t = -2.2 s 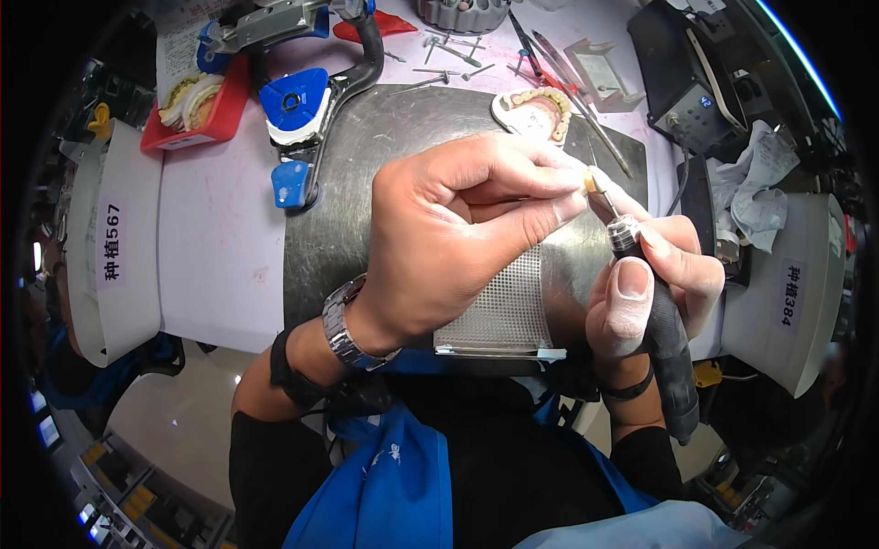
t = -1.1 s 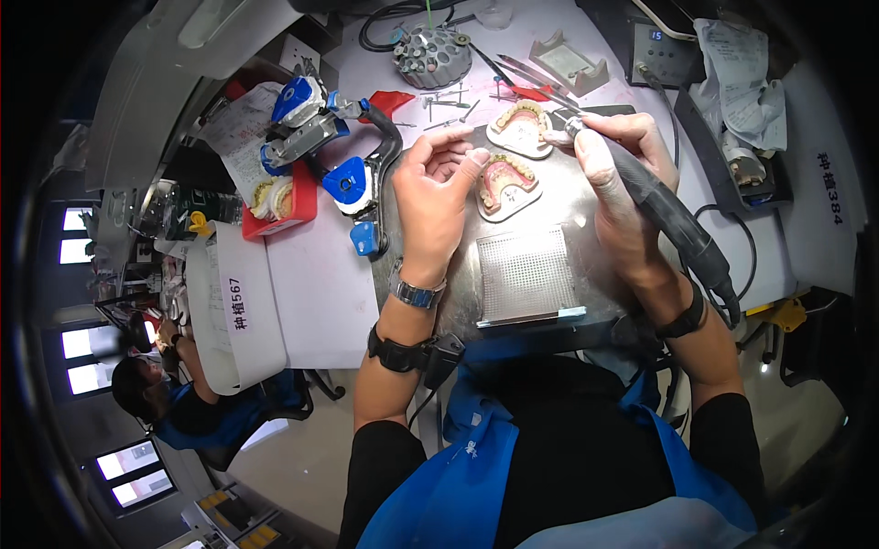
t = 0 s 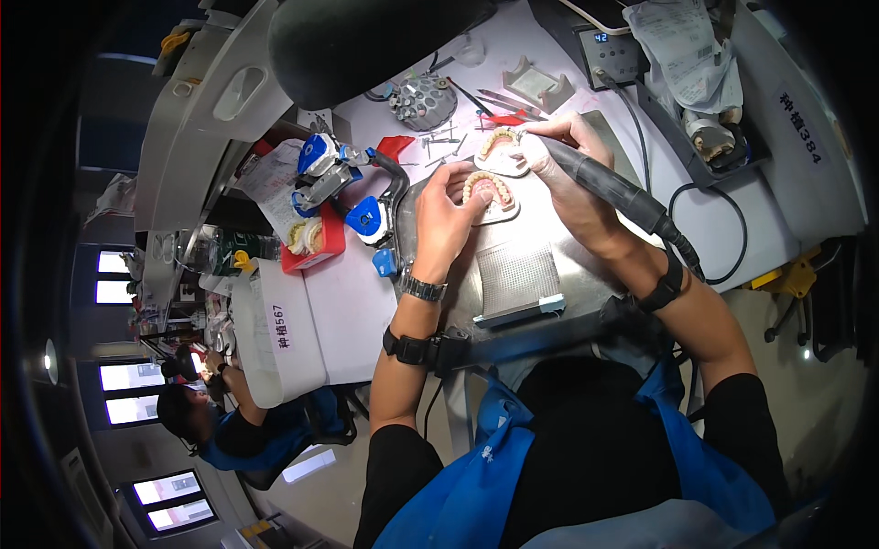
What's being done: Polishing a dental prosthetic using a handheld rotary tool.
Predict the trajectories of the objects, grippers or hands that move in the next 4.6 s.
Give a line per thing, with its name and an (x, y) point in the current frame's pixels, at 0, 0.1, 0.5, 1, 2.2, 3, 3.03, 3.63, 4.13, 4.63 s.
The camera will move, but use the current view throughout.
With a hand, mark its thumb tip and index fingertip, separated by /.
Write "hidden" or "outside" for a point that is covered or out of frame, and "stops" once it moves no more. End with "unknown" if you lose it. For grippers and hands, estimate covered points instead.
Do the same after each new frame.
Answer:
black handheld rotary tool: (604, 183) (604, 180) (539, 199) (535, 229) (550, 224) (540, 227) (546, 229) (565, 223) (540, 228) (542, 225)
left hand: (485, 193)/(470, 168) (479, 186)/(469, 173) (448, 185)/(448, 187) (448, 183)/(455, 172) (473, 196)/(483, 179) (479, 190)/(494, 172) (478, 190)/(492, 172) (477, 194)/(485, 178) (484, 202)/(489, 182) (482, 202)/(488, 180)
right hand: (528, 149)/(531, 133) (525, 151)/(528, 133) (477, 184)/(484, 158) (479, 213)/(480, 187) (511, 207)/(512, 176) (511, 195)/(517, 173) (516, 195)/(519, 174) (534, 191)/(537, 168) (513, 216)/(516, 186) (513, 218)/(515, 185)

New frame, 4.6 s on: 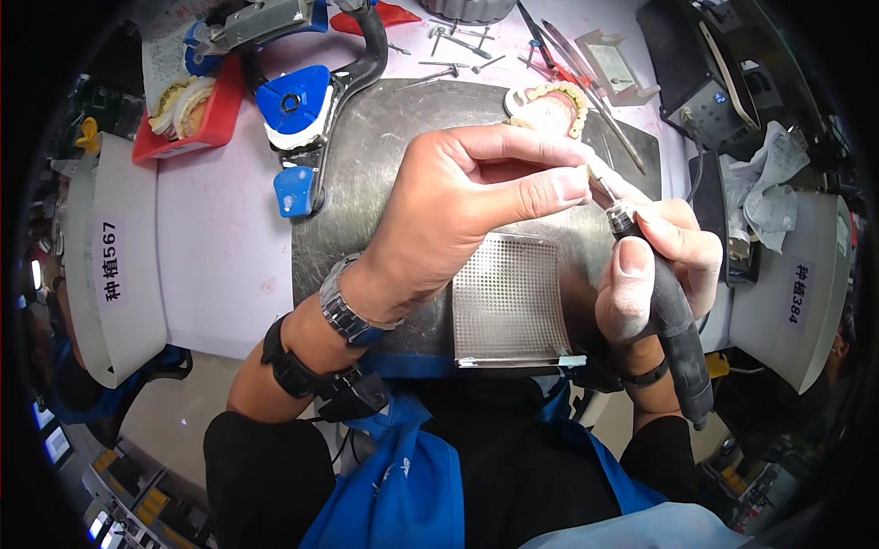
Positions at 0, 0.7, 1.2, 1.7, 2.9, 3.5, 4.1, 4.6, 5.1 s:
left hand: (562, 190)/(576, 158) (568, 176)/(580, 155) (559, 172)/(573, 151) (549, 163)/(576, 153) (557, 166)/(575, 148) (557, 170)/(570, 154) (554, 165)/(570, 151) stops
right hand: (612, 254)/(653, 220) (633, 247)/(659, 221) (612, 246)/(659, 218) (618, 249)/(656, 219) (587, 256)/(646, 231) (602, 242)/(645, 213) (605, 243)/(644, 216) (612, 251)/(649, 221) (625, 242)/(652, 217)

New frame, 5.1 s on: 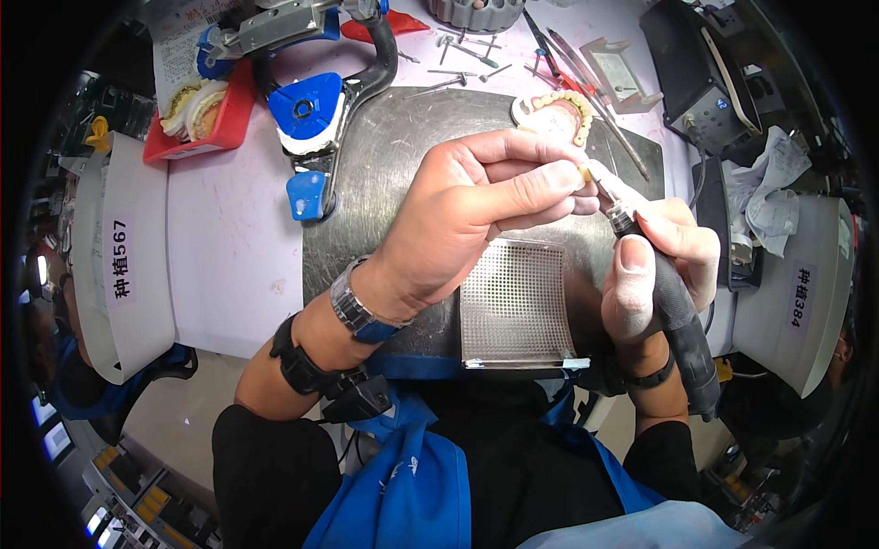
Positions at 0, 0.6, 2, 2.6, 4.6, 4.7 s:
black handheld rotary tool: (673, 302) (676, 305) (688, 266) (691, 269) (679, 322) (678, 322)
small dental crown: (584, 173) (585, 176) hidden hidden (600, 189) (598, 188)
left hand: (551, 172)/(572, 159) (565, 182)/(562, 158) (506, 127)/(498, 108) (510, 155)/(502, 131) (566, 194)/(579, 167) (566, 196)/(579, 168)
right hand: (626, 246)/(652, 222) (615, 247)/(650, 219) (653, 199)/(660, 169) (659, 199)/(659, 166) (627, 281)/(670, 253) (623, 280)/(670, 254)

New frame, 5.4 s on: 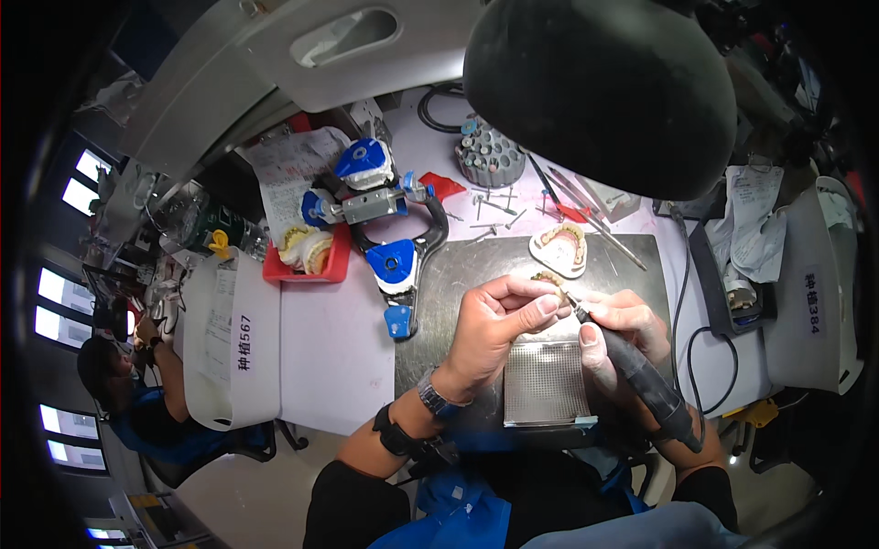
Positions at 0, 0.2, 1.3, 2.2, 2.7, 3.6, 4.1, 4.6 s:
right hand: (582, 336)/(598, 318) (583, 331)/(596, 318) (582, 333)/(597, 316) (588, 334)/(597, 315) (586, 334)/(599, 308) (593, 334)/(613, 305) (596, 336)/(613, 310) (593, 338)/(612, 313)

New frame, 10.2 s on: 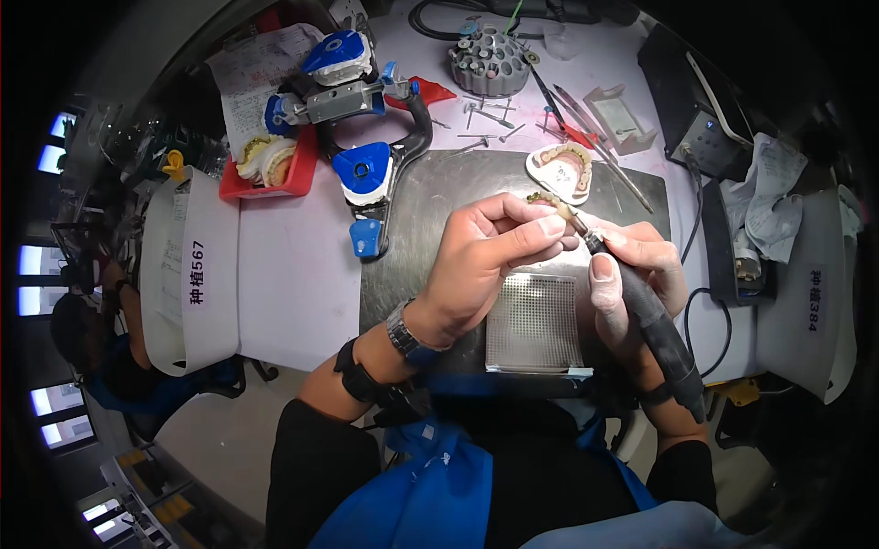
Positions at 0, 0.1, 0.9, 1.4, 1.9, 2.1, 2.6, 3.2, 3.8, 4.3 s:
left hand: (543, 224)/(551, 217) (545, 219)/(553, 218) (544, 219)/(552, 216) (548, 224)/(555, 215) (555, 231)/(560, 215) (554, 229)/(557, 212) (549, 218)/(557, 216) (553, 226)/(561, 212) (556, 227)/(559, 214) (561, 236)/(558, 218)

